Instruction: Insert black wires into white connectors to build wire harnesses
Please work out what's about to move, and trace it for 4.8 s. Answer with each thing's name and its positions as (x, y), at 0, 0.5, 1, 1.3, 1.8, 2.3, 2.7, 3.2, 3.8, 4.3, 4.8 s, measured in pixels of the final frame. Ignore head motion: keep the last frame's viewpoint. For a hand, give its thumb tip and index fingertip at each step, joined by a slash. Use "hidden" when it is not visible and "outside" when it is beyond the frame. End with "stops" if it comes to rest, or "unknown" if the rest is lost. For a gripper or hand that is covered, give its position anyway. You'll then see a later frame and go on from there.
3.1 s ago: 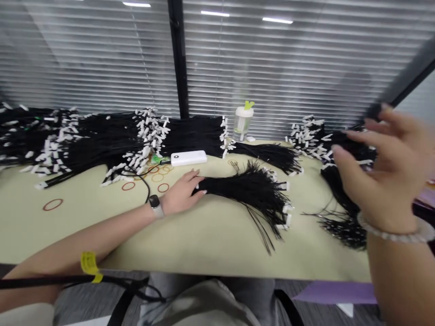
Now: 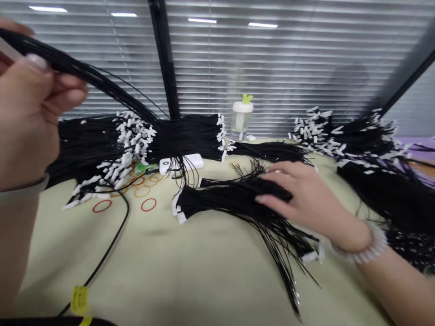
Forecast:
black wire harness with white connectors: hidden hidden (226, 186) (236, 217) (249, 205) (263, 241) (246, 239) (244, 243) stops
right hand: (264, 199)/(259, 179) (250, 194)/(244, 176) (279, 178)/(254, 159) (351, 150)/(333, 123) (267, 218)/(247, 201) (279, 247)/(270, 230) (236, 226)/(240, 238) (234, 227)/(238, 240) (237, 233)/(238, 243) (236, 232)/(237, 242) (237, 232)/(236, 236)

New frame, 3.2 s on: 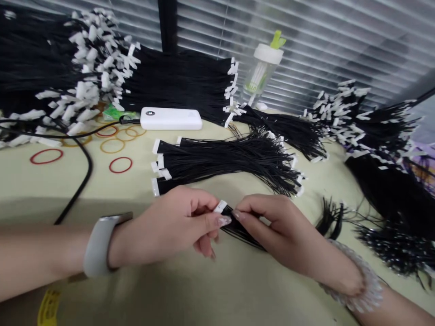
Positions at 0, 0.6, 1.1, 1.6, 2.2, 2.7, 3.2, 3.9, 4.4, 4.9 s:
black wire harness with white connectors: (250, 238) (248, 243) (249, 243) (248, 240) (244, 238) (243, 240) (262, 247) (264, 184) (301, 180) (357, 195)
left hand: (226, 218)/(218, 237) (227, 223)/(222, 241) (228, 223)/(221, 242) (233, 225)/(221, 241) (228, 226)/(219, 241) (227, 225)/(217, 244) (232, 222)/(216, 241) (204, 176)/(194, 190) (202, 152)/(188, 162) (212, 154)/(203, 157)
right hand: (238, 215)/(240, 229) (242, 222)/(239, 234) (240, 221)/(237, 232) (242, 221)/(236, 224) (245, 221)/(241, 227) (242, 224)/(244, 232) (253, 214)/(251, 219) (325, 173)/(320, 173) outside/(387, 154) unknown

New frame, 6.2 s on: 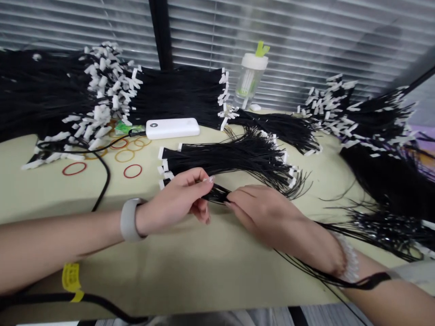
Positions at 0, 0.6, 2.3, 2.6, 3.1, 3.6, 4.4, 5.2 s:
black wire harness with white connectors: (292, 258) (308, 227) (273, 159) (267, 159) (262, 158) (262, 152) (256, 162) (256, 165)
left hand: (215, 181)/(207, 189) (214, 180)/(207, 187) (211, 177)/(204, 186) (205, 171)/(200, 182) (203, 173)/(201, 177) (202, 173)/(201, 177) (200, 168)/(196, 174) (199, 168)/(199, 173)
right hand: (239, 209)/(235, 215) (244, 197)/(243, 204) (284, 155)/(282, 163) (280, 153)/(289, 163) (279, 150)/(280, 158) unknown

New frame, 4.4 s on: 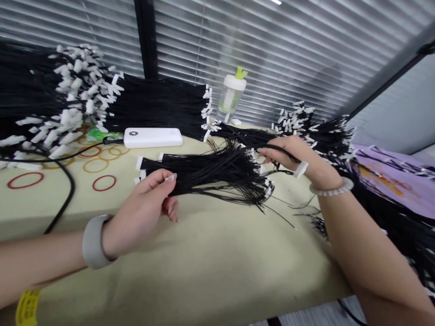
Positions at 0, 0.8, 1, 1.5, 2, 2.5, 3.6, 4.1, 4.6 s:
black wire harness with white connectors: (235, 174) (235, 176) (235, 176) (248, 199) (268, 207) (269, 211) (282, 209) (346, 243) (294, 200)
left hand: (180, 179)/(176, 186) (180, 180)/(179, 185) (180, 180)/(177, 184) (189, 198)/(182, 192) (242, 219)/(240, 223) (241, 215)/(234, 215) (243, 190)/(242, 196) (234, 209)/(266, 199) (192, 208)/(193, 203)
right hand: (264, 152)/(267, 159) (282, 142)/(274, 142) (268, 154)/(263, 141) (296, 134)/(284, 135) (290, 133)/(272, 139) (292, 126)/(274, 138) (346, 129)/(288, 124) unknown

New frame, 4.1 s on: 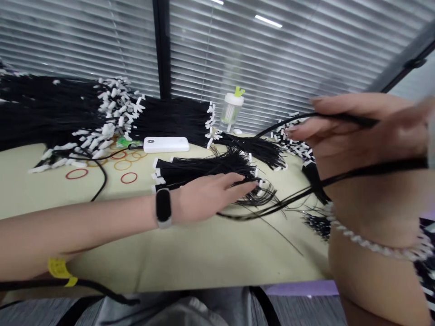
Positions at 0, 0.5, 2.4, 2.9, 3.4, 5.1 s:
black wire harness with white connectors: (285, 201) (260, 179) (213, 191) (216, 211) (217, 213) (218, 222)
left hand: (225, 195)/(250, 188) (195, 195)/(196, 193) (172, 163)/(177, 176) (178, 172)/(181, 185) (181, 182)/(181, 194) (192, 191)/(188, 210)
right hand: (419, 96)/(319, 105) (365, 62)/(310, 106) (227, 190)/(224, 204) (189, 193)/(195, 206) (191, 197)/(198, 208) unknown

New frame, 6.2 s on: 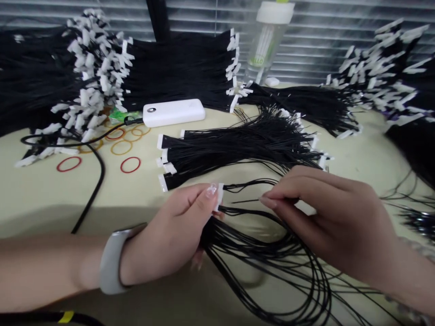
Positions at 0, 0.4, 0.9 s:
left hand: (221, 189)/(217, 224) (223, 190)/(218, 227) (228, 198)/(220, 230)
right hand: (274, 206)/(270, 205) (275, 209)/(273, 207) (266, 211)/(261, 210)

